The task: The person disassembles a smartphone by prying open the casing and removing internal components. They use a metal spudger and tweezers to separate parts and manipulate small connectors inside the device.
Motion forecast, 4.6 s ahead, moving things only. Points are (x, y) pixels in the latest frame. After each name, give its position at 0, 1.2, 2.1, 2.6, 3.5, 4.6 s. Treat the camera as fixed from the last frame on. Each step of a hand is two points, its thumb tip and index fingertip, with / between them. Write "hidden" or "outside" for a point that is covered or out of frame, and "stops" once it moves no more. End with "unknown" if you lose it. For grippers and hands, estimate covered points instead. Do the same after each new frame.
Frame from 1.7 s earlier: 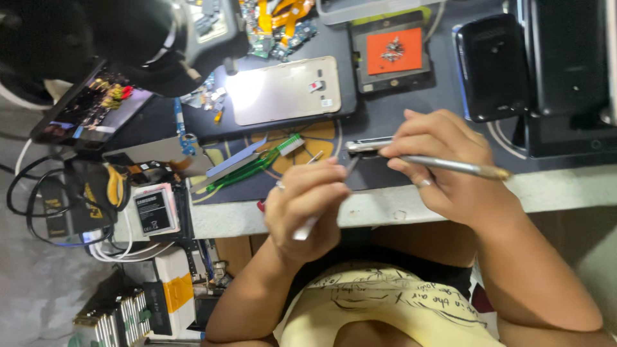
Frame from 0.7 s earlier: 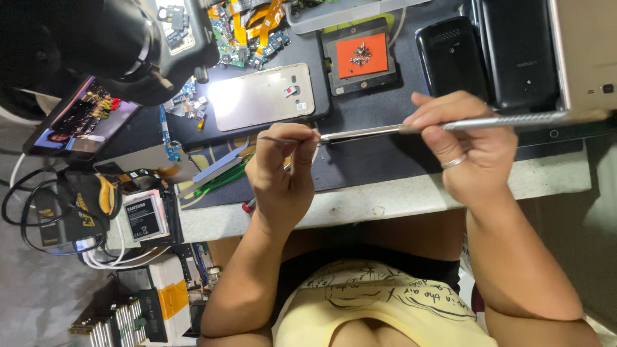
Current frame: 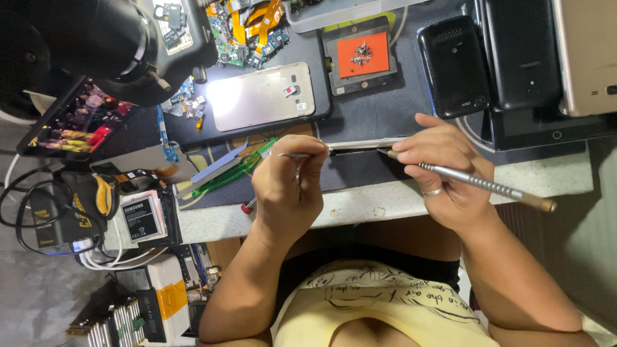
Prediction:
silver smartphone without back cover: (368, 146) (366, 152) (393, 148) (397, 146) (394, 142) (384, 143)
thin metal spudger: (299, 155) (311, 202) (339, 167) (338, 147) (357, 156) (349, 161)
silver craft knife with brass end: (468, 179) (456, 171) (490, 166) (512, 150) (486, 152) (473, 148)
left hand: (320, 147)/(313, 147) (329, 196)/(316, 193) (360, 154)/(354, 155) (359, 141)/(353, 142) (378, 149)/(371, 145) (372, 149)/(359, 147)
right hand: (402, 167)/(408, 155) (394, 160)/(398, 154) (423, 148)/(429, 145) (446, 137)/(443, 142) (427, 140)/(425, 137) (417, 137)/(417, 138)

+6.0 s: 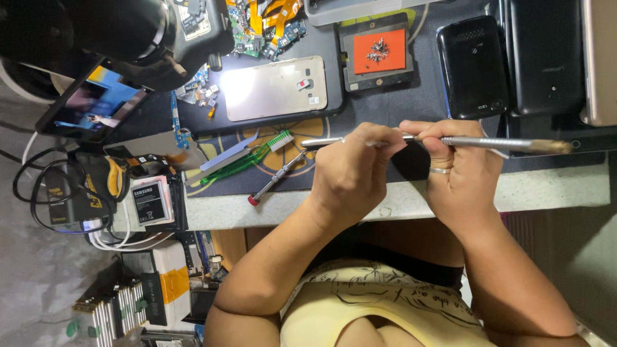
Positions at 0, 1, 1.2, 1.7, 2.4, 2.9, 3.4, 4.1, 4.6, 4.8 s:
silver smartphone without back cover: (333, 142) (398, 130) (403, 128) (403, 129) (400, 135) (375, 138) (371, 140) (366, 126) stops
thin metal spudger: (384, 144) (374, 129) (374, 127) (378, 130) (376, 140) (322, 148) (322, 145) (285, 91) (259, 102) (257, 113)
silver craft knife with brass end: (487, 144) (505, 127) (502, 124) (497, 128) (477, 130) (487, 139) (394, 195) (401, 201) stops
left hand: (392, 140)/(391, 139) (398, 127)/(384, 124) (399, 126)/(384, 127) (402, 129)/(390, 126) (398, 140)/(389, 138) (351, 140)/(342, 138) (350, 144)/(340, 140) (308, 100)/(295, 84) (289, 111)/(274, 98) (288, 119)/(272, 112)
right hand: (425, 131)/(431, 132) (455, 125)/(452, 123) (454, 122)/(448, 120) (448, 126)/(442, 125) (433, 129)/(430, 131) (438, 131)/(433, 132) (417, 165)/(399, 155) (423, 181)/(408, 173) stops

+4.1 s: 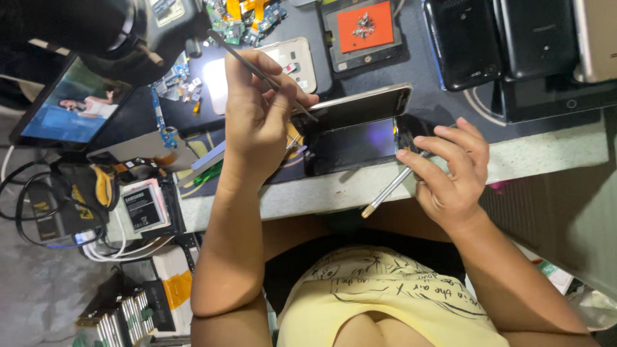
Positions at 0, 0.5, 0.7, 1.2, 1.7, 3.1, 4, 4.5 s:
silver smartphone without back cover: (353, 108) (352, 109) (352, 110) (352, 115) (354, 119) (355, 137) (354, 147) (354, 147)
thin metal spudger: (263, 76) (237, 90) (236, 101) (245, 123) (245, 135) (269, 159) (296, 198) (373, 246)
silver craft knife with brass end: (394, 183) (393, 186) (391, 185) (388, 181) (391, 174) (372, 167) (398, 196) (417, 257)
left hand: (289, 84)/(274, 67) (270, 98)/(252, 84) (269, 105)/(252, 99) (274, 121)/(255, 114) (279, 134)/(259, 123) (289, 159)/(288, 154) (312, 184)/(309, 178) (363, 224)/(375, 212)
right hand: (415, 161)/(399, 154) (419, 163)/(401, 154) (418, 163)/(400, 155) (415, 163)/(397, 155) (411, 141)/(397, 136) (414, 151)/(395, 144) (411, 183)/(409, 174) (414, 233)/(415, 225)

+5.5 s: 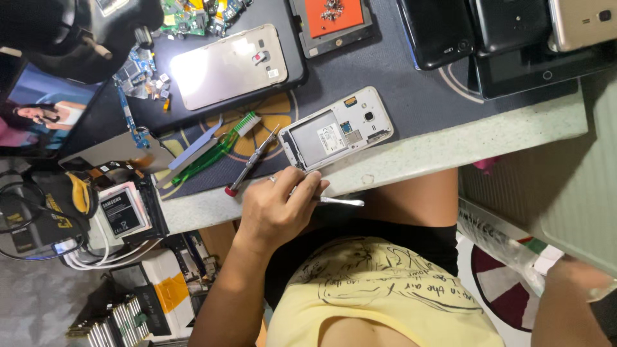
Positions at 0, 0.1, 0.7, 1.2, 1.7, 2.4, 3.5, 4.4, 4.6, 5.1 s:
silver smartphone without back cover: (336, 130) (336, 130) (336, 130) (336, 130) (323, 131) (320, 116) (331, 120) (327, 123) (326, 121) (320, 127)
thin metal spudger: (323, 199) (322, 197) (323, 193) (329, 193) (304, 202) (298, 189) (308, 189) (310, 189) (310, 183) (268, 210)
silver craft knife with brass end: hidden hidden hidden (447, 225) (353, 140) (417, 120) (418, 111) (404, 110) (394, 100) (363, 94)
left hand: (325, 183)/(318, 174) (323, 182)/(316, 174) (307, 176)/(316, 155) (309, 172)/(309, 160) (294, 177)/(294, 156) (283, 162)/(287, 136) (296, 163)/(300, 141) (302, 165)/(306, 146) (297, 166)/(305, 144) (317, 207)/(307, 154)
right hand: (584, 242)/(582, 245) (589, 242)/(586, 245) (489, 274)/(489, 274) (438, 215)/(435, 207) (368, 148)/(351, 121) (386, 118)/(393, 115) (381, 129)/(384, 114) (374, 137)/(376, 111) (367, 137)/(370, 92) (348, 140)/(359, 82)

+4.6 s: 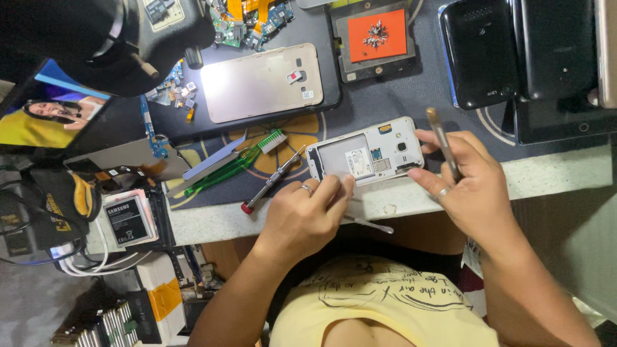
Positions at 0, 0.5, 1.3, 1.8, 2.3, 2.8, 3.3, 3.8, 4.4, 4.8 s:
thin metal spudger: (351, 219) (314, 248) (364, 202) (360, 194) (363, 200) (370, 209) (379, 216) (377, 209) (366, 205) (368, 210)
silver craft knife with brass end: (443, 145) (410, 134) (410, 132) (402, 139) (399, 138) (398, 142) (399, 143) (399, 143) (400, 140) (402, 138)
left hand: (338, 199)/(348, 179) (366, 249)/(357, 193) (376, 189)/(394, 163) (375, 174)/(381, 163) (375, 187)/(387, 168) (383, 184)/(393, 169) (392, 185)/(397, 170) (387, 183)/(397, 166) (376, 186)/(392, 169) (381, 188)/(382, 186)
right hand: (410, 177)/(420, 134) (389, 177)/(406, 121) (393, 182)/(421, 135) (392, 195)/(409, 133) (394, 192)/(411, 135) (398, 187)/(414, 139) (401, 183)/(414, 137) (399, 186)/(413, 137) (394, 187)/(415, 136) (396, 182)/(417, 134)

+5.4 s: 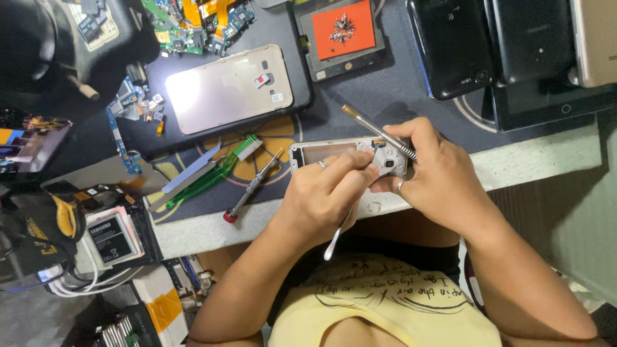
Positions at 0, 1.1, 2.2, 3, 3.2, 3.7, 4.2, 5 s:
silver smartphone without back cover: (347, 154) (358, 147) (361, 136) (359, 143) (361, 148) (360, 153) (358, 150) (360, 147)
thin metal spudger: (349, 206) (363, 211) (355, 225) (359, 231) (360, 234) (361, 238) (360, 239) (364, 234)
silver craft knife with brass end: (381, 133) (399, 127) (415, 143) (419, 165) (422, 161) (527, 13) (504, 49) (500, 69)
left hand: (358, 180)/(370, 168) (379, 175)/(385, 164) (384, 185)/(366, 190) (380, 179)/(362, 198) (383, 183)/(365, 200) (381, 185)/(365, 205) (379, 179)/(361, 203) (383, 175)/(368, 193)
right hand: (372, 184)/(396, 130) (397, 159)/(412, 121) (402, 147)/(423, 132) (401, 153)/(416, 142) (404, 159)/(424, 149) (523, 52)/(460, 77) (449, 99)/(431, 85) (442, 93)/(442, 93)

